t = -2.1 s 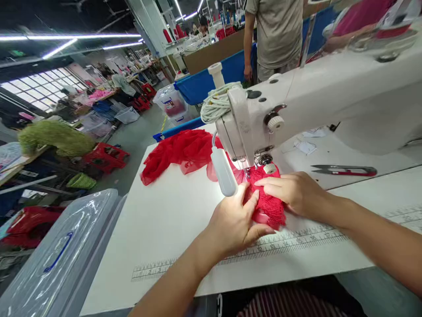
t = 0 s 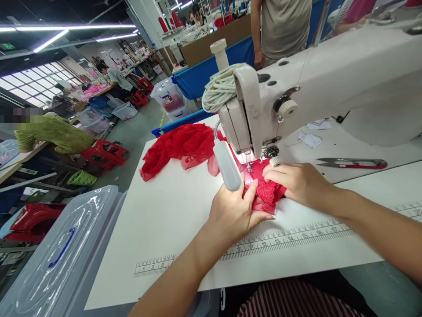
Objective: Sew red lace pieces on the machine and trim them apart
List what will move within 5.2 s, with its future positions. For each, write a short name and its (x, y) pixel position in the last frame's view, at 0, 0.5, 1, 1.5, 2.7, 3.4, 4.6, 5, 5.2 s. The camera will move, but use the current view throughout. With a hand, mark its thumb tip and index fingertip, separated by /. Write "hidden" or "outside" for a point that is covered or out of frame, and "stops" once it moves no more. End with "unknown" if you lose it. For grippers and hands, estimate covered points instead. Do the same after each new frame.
red lace piece: (265, 188) (268, 185) (260, 177) (261, 180) (262, 172) (263, 173) (268, 187) stops
left hand: (277, 219)/(254, 182) (251, 191)/(259, 190) (249, 179)/(252, 190) (243, 184)/(252, 193) (254, 185)/(252, 179) (247, 177)/(247, 183) (251, 189)/(255, 189) (264, 205)/(260, 193) (285, 227)/(261, 190)
right hand: (282, 182)/(272, 187) (272, 187)/(257, 178) (268, 176)/(284, 191) (271, 181)/(260, 173) (276, 170)/(273, 176) (273, 181)/(262, 176) (275, 205)/(280, 206) (275, 202)/(288, 205) (276, 197)/(288, 203)

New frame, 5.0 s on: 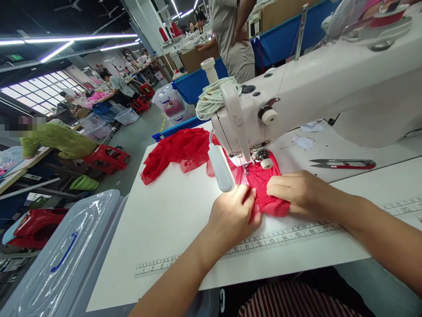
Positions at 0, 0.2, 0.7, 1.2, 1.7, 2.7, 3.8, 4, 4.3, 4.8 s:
red lace piece: (264, 188) (264, 186) (262, 185) (261, 183) (259, 181) (251, 174) (255, 176) stops
left hand: (258, 205)/(255, 194) (277, 227)/(256, 191) (278, 230)/(254, 190) (273, 219)/(251, 185) (273, 221)/(252, 185) (248, 192)/(253, 195) (244, 189)/(255, 189) (235, 194)/(250, 193) (252, 194)/(251, 184) (261, 199)/(253, 200)
right hand: (268, 202)/(282, 205) (269, 198)/(282, 204) (268, 197)/(279, 201) (277, 186)/(276, 196) (270, 186)/(270, 192) (261, 185)/(259, 190) (266, 186)/(260, 189) (267, 186)/(261, 190) (265, 188)/(263, 191) (269, 189)/(273, 199)

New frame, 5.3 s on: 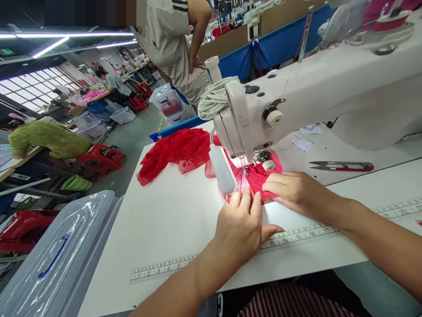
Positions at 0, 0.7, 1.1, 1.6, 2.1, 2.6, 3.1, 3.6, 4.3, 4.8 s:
red lace piece: (256, 180) (254, 175) (253, 173) (254, 172) (253, 172) (253, 169) (251, 168) (248, 165) (240, 166) (235, 167)
left hand: (284, 229)/(258, 194) (278, 218)/(253, 185) (273, 211)/(250, 180) (273, 213)/(250, 182) (272, 214)/(249, 184) (271, 211)/(247, 179) (272, 210)/(244, 178) (270, 208)/(242, 176) (265, 200)/(242, 170) (262, 198)/(242, 171)
right hand: (271, 189)/(273, 199) (270, 182)/(271, 194) (266, 182)/(260, 186) (269, 189)/(263, 192) (270, 188)/(263, 192) (269, 184)/(259, 187) (270, 184)/(261, 188) (267, 183)/(260, 187) stops

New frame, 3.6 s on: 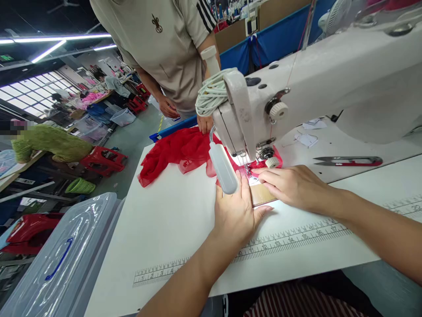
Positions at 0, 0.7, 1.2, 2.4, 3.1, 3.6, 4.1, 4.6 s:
red lace piece: (251, 163) (242, 164) (237, 165) (218, 209) (237, 209) (239, 209) (234, 214) (235, 222)
left hand: (275, 207)/(244, 175) (268, 199)/(244, 169) (265, 196)/(244, 169) (201, 199)/(194, 196) (229, 217)/(230, 196) (225, 190)/(221, 194) (218, 189)/(221, 184) (220, 189)/(222, 189)
right hand: (270, 181)/(263, 185) (269, 182)/(266, 187) (270, 180)/(265, 184) (272, 182)/(263, 185) (263, 227)/(250, 203) (251, 200)/(262, 202) (247, 236)/(262, 235) (251, 253)/(272, 253)

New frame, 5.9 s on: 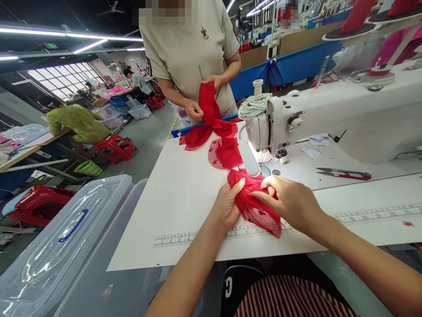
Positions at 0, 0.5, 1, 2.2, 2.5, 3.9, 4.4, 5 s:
red lace piece: (255, 202) (251, 206) (248, 213) (249, 237) (248, 240) (266, 224) (267, 224) (271, 236)
red lace piece: (225, 153) (225, 153) (225, 153) (235, 174) (234, 170) (230, 164) (231, 163) (241, 178)
left hand: (250, 178)/(252, 177) (242, 174)/(245, 175) (237, 170)/(237, 177) (244, 175)/(248, 183) (252, 181)/(246, 188) (252, 185)/(247, 179) (251, 183)/(247, 181) (239, 178)/(238, 200)
right hand: (254, 191)/(270, 200) (255, 203)/(271, 210) (254, 222)/(272, 225) (251, 205)/(270, 214) (250, 206)/(267, 216) (267, 183)/(269, 193) (267, 187)/(270, 196) (245, 176)/(251, 188)

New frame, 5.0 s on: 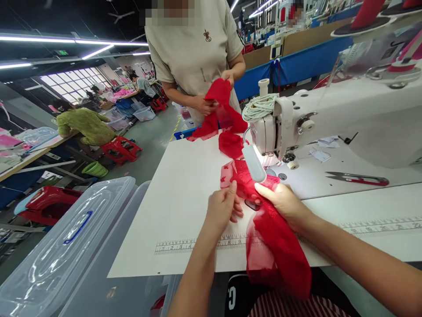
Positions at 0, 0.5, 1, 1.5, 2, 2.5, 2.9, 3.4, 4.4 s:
red lace piece: (278, 248) (278, 256) (277, 255) (277, 265) (280, 261) (275, 272) (272, 269) (262, 279) (260, 278)
red lace piece: (245, 182) (245, 190) (242, 186) (239, 193) (248, 195) (246, 200) (250, 201) (249, 217) (251, 224)
left hand: (243, 182)/(242, 206) (236, 177)/(237, 183) (234, 168)/(236, 167) (231, 166)/(231, 172) (242, 176)/(240, 176) (240, 179)/(238, 181) (238, 184)/(242, 177) (237, 174)/(238, 180) (239, 175)/(233, 183)
right hand: (250, 181)/(256, 194) (248, 188)/(248, 202) (246, 193)/(251, 200) (236, 226)/(260, 231) (261, 190)/(272, 200) (253, 203)/(266, 205) (252, 189)/(266, 201) (245, 211)/(265, 225) (244, 210)/(261, 223)

